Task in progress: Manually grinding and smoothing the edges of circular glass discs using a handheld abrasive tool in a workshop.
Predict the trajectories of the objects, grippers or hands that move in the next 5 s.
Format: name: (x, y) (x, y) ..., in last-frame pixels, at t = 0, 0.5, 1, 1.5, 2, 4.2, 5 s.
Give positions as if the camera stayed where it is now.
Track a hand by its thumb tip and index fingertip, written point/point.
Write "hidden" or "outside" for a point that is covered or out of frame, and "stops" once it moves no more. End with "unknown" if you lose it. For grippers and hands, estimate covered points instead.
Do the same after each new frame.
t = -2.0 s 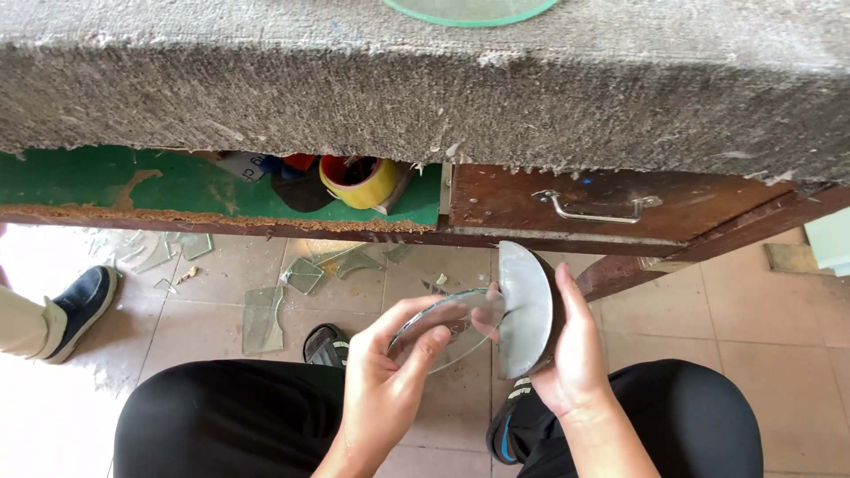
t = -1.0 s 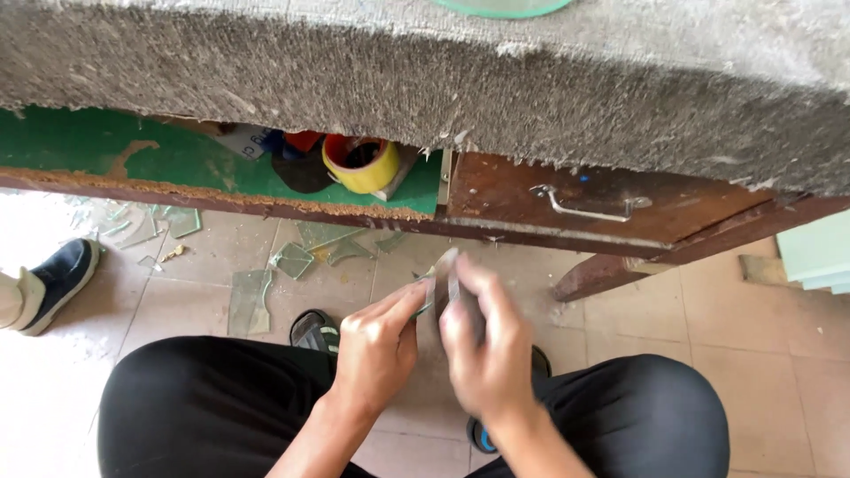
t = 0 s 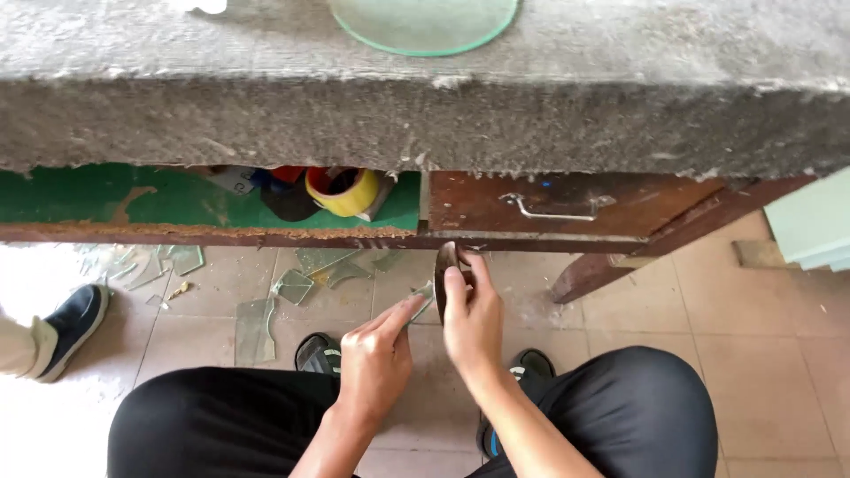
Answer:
clear round glass disc: (417, 305) (407, 312) (397, 315) (424, 305) (425, 305) hidden (407, 290)
gray half-round grinding stone: (448, 281) (429, 296) (418, 322) (457, 282) (462, 277) hidden hidden
right hand: (443, 284)/(434, 291) (443, 287)/(438, 287) (436, 300)/(428, 289) (452, 294)/(441, 289) (458, 279)/(451, 267) unknown

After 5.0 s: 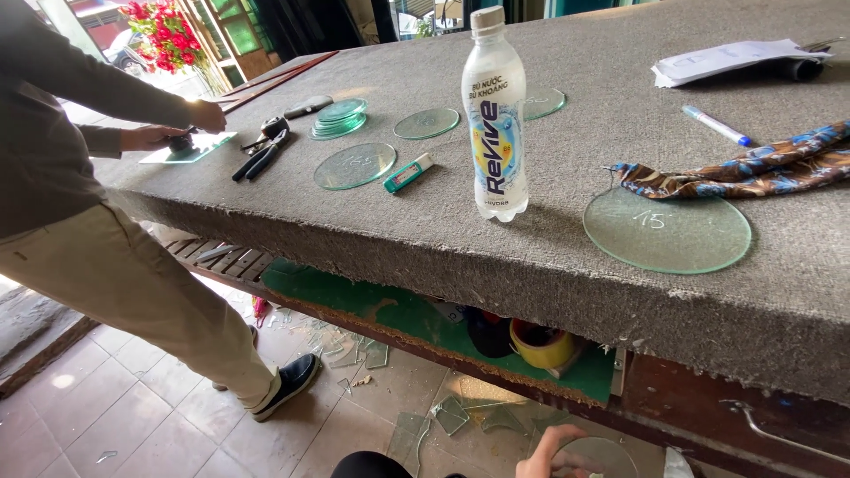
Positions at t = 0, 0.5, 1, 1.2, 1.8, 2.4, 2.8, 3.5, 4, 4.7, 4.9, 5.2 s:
clear round glass disc: (594, 463) outside outside outside outside (597, 469) (589, 465) outside outside outside outside outside
gray half-round grinding stone: hidden outside outside outside outside outside outside outside outside outside (634, 477) outside
left hand: (592, 440)/(592, 434) (580, 477)/(584, 440) (581, 467)/(590, 439) (585, 468)/(588, 435) outside/(613, 465) (591, 472)/(603, 453) (587, 471)/(597, 452) outside outside/(591, 475) outside outside/(599, 474) outside

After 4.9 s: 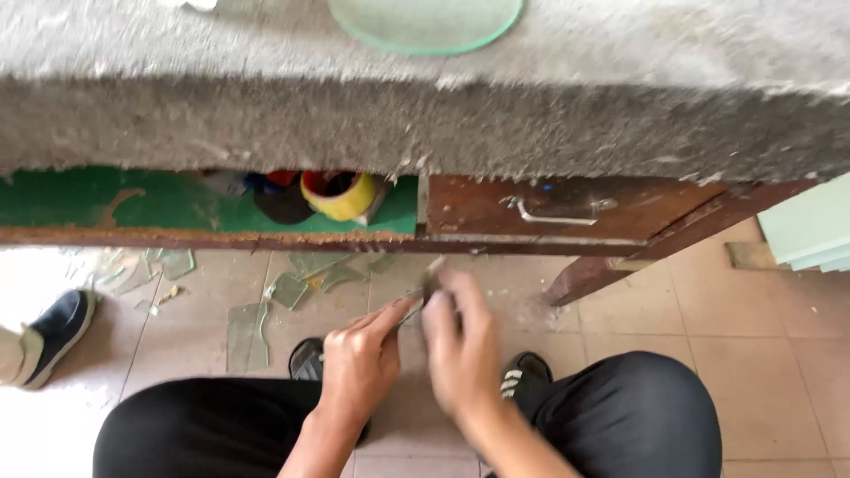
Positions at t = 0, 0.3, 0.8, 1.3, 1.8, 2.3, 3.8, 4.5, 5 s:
clear round glass disc: (406, 316) (401, 322) (410, 312) (397, 317) (398, 318) (398, 317) (401, 315) (404, 305) (407, 298)
gray half-round grinding stone: (436, 295) (423, 326) (451, 289) (527, 292) (518, 295) (517, 296) (427, 320) (419, 331) (467, 287)
left hand: (383, 334)/(412, 299) (390, 331)/(406, 326) (394, 323)/(415, 297) (386, 315)/(386, 285) (386, 316)/(386, 284) (380, 314)/(374, 278) (384, 325)/(418, 301) (400, 324)/(423, 306) (399, 309)/(411, 283)
right hand: (440, 297)/(423, 281) (420, 334)/(424, 296) (452, 280)/(442, 282) (545, 260)/(517, 254) (536, 263)/(508, 256) (537, 261)/(497, 262) (433, 325)/(441, 280) (431, 331)/(434, 287) unknown

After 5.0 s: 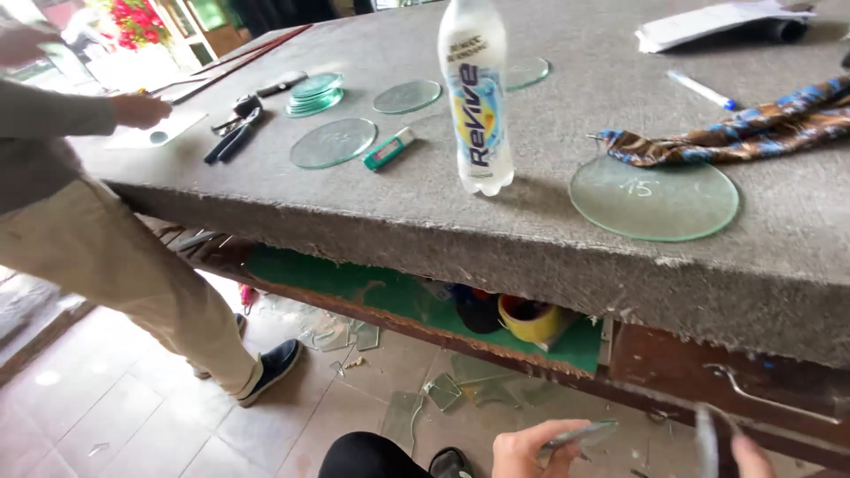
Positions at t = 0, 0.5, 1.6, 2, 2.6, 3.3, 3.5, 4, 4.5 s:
clear round glass disc: (578, 437) (557, 430) (567, 440) (572, 453) (563, 466) (567, 466) (566, 449) (579, 465) (551, 418)
gray half-round grinding stone: (645, 451) (673, 438) (637, 456) (628, 439) (610, 465) (617, 471) outside (633, 456) outside
left hand: (568, 446)/(585, 423) (538, 422)/(537, 403) (574, 449)/(581, 433) (571, 469)/(582, 443) (561, 473)/(584, 457) (541, 458)/(593, 449) (543, 465)/(587, 457) (562, 462)/(598, 461) (551, 423)/(539, 376)

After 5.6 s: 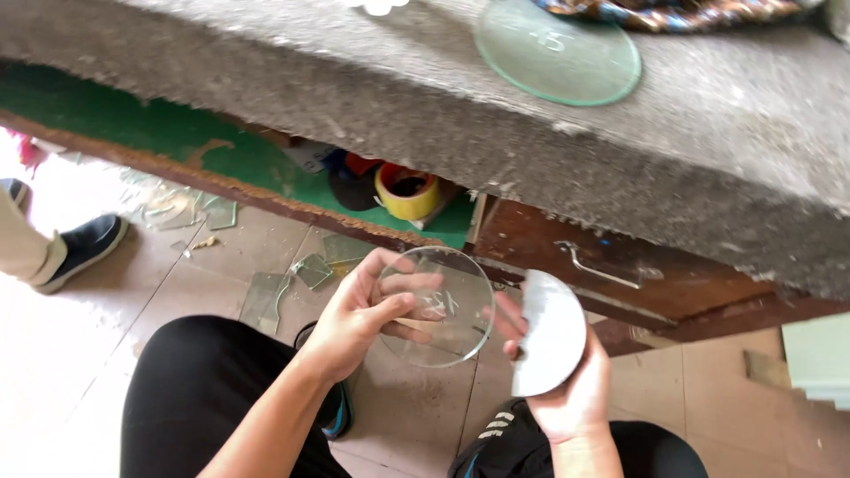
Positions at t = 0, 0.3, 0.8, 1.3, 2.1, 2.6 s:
clear round glass disc: (433, 307) (412, 320) (389, 344) (524, 261) (702, 114) (702, 114)
gray half-round grinding stone: (550, 333) (539, 328) (525, 330) (517, 314) (509, 301) (506, 301)
brown and blue patterned cloth: (671, 12) (671, 12) (671, 12) (671, 12) (671, 12) outside
left hand: (416, 295)/(414, 274) (405, 295)/(386, 270) (386, 298)/(394, 286) (488, 232)/(511, 178) outside outside
right hand: (570, 313)/(527, 286) (557, 307)/(516, 288) (544, 310)/(500, 289) (534, 304)/(509, 289) (532, 290)/(498, 281) (531, 288)/(495, 275)

